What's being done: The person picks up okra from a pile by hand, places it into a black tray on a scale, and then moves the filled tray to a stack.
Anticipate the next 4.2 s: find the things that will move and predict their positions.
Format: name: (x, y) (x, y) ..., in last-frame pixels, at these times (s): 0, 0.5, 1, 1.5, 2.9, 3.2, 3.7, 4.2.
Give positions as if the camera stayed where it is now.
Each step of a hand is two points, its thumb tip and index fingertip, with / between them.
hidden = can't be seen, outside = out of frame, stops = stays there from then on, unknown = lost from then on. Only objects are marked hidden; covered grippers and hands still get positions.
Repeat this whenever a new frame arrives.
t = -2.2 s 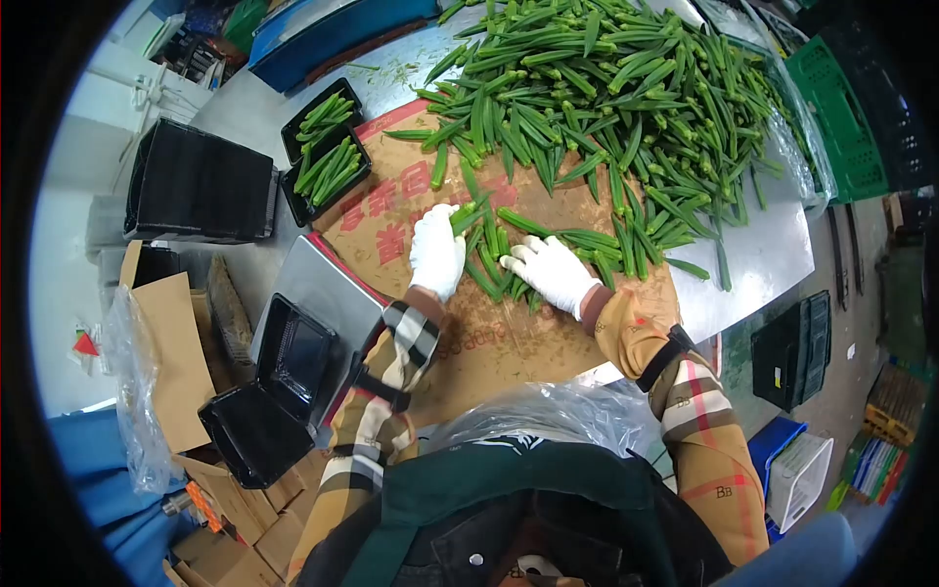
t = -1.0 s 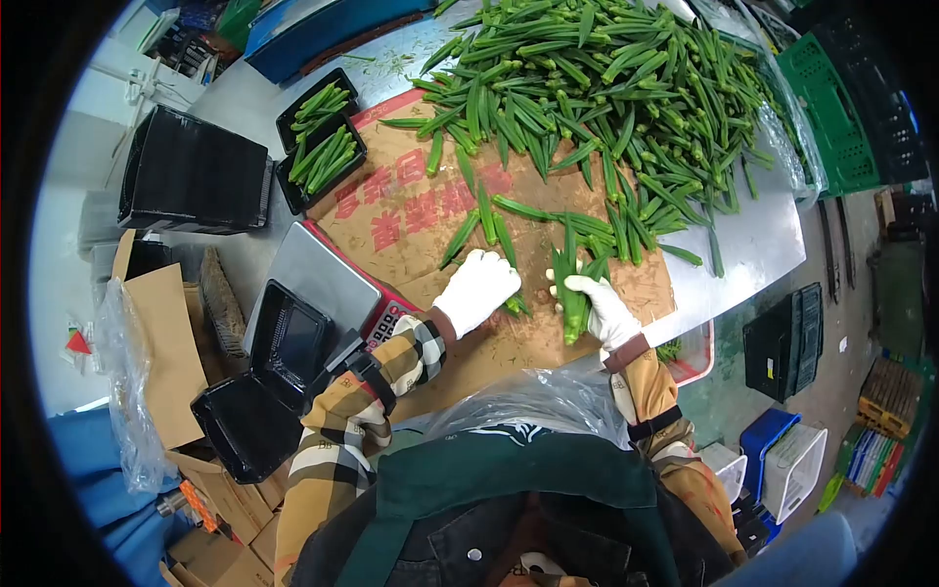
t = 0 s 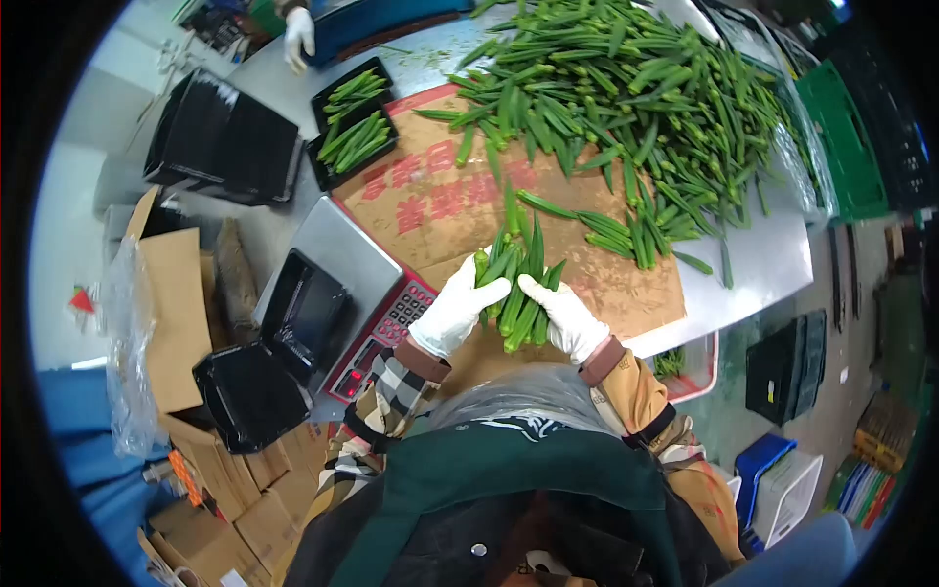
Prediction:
black plastic tray: (251, 396) (251, 396) (251, 396) (251, 396) (255, 389) (244, 378) (313, 303) (315, 311)
bunch of okra: (519, 291) (332, 304) (347, 136) stops
single okra pod: hidden hidden (542, 325) (571, 331) (564, 336) (565, 332) (641, 285) hidden
left hand: (506, 284)/(504, 249) (263, 302)/(272, 275) (218, 354)/(227, 338) (266, 366)/(264, 361) (214, 375)/(217, 381) (207, 393)/(212, 391) (341, 328)/(332, 311) (443, 262)/(438, 236)
right hand: (522, 279)/(508, 278) (287, 293)/(287, 295) (534, 281)/(518, 288) (562, 299)/(549, 306) (556, 303)/(542, 313) (554, 304)/(541, 312) (649, 268)/(640, 265) (647, 196)/(661, 172)

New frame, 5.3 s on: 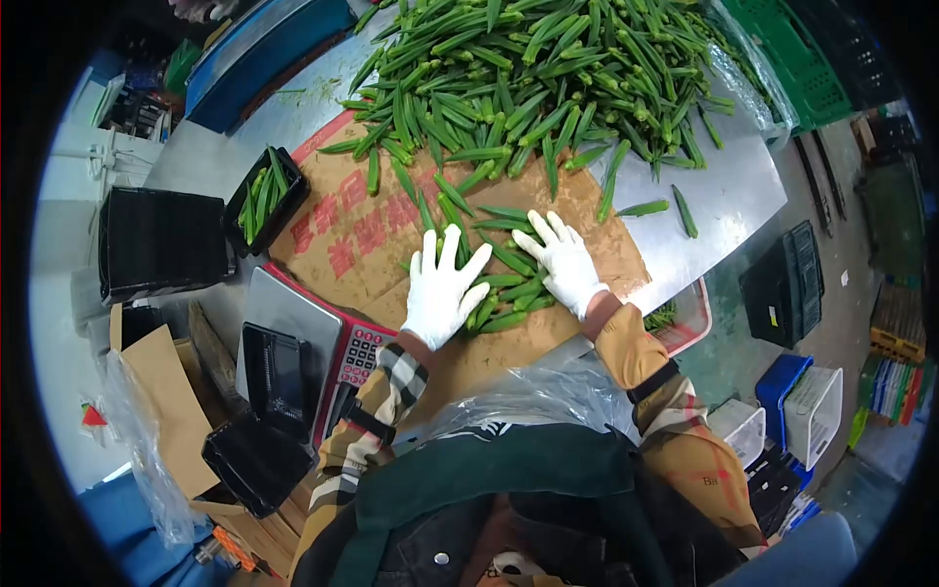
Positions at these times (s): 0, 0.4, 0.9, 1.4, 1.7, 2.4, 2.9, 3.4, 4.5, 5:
bunch of okra: (499, 298) (499, 298) (499, 298) (466, 325) (458, 335) (482, 325) (407, 302) (437, 287) (461, 320) (281, 369)
left hand: (483, 286)/(486, 247) (433, 333)/(417, 299) (411, 342)/(404, 318) (466, 336)/(462, 316) (441, 358)/(464, 321) (488, 359)/(478, 335) (422, 318)/(412, 307) (449, 309)/(430, 288) (418, 339)/(432, 312) (222, 378)/(230, 360)
right hand: (548, 267)/(518, 233) (569, 302)/(556, 277) (507, 292)/(507, 270) (576, 312)/(568, 296) (550, 316)/(540, 303) (535, 319)/(516, 292) (551, 303)/(564, 282) (560, 299)/(570, 277) (453, 332)/(441, 312) (273, 394)/(302, 349)

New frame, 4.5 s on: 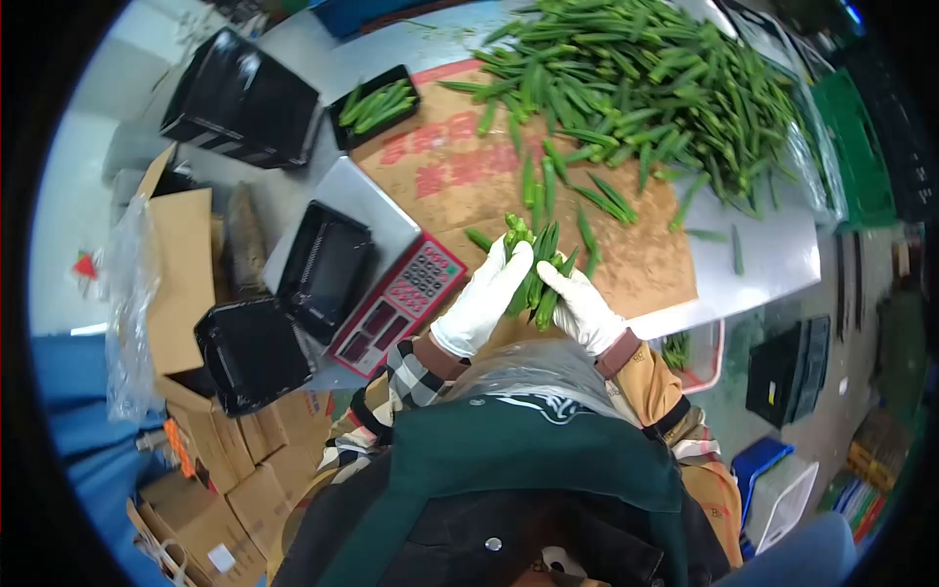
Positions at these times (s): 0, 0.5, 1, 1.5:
bunch of okra: (533, 271) (324, 265) stops
single okra pod: hidden hidden (294, 296) (255, 268)
left hand: (524, 252)/(537, 237) (273, 237)/(285, 228) (233, 298)/(247, 287) (277, 286)/(273, 270)
right hand: (542, 267)/(531, 249) (343, 259)/(376, 238) (614, 300)/(634, 272) (613, 281)/(622, 268)

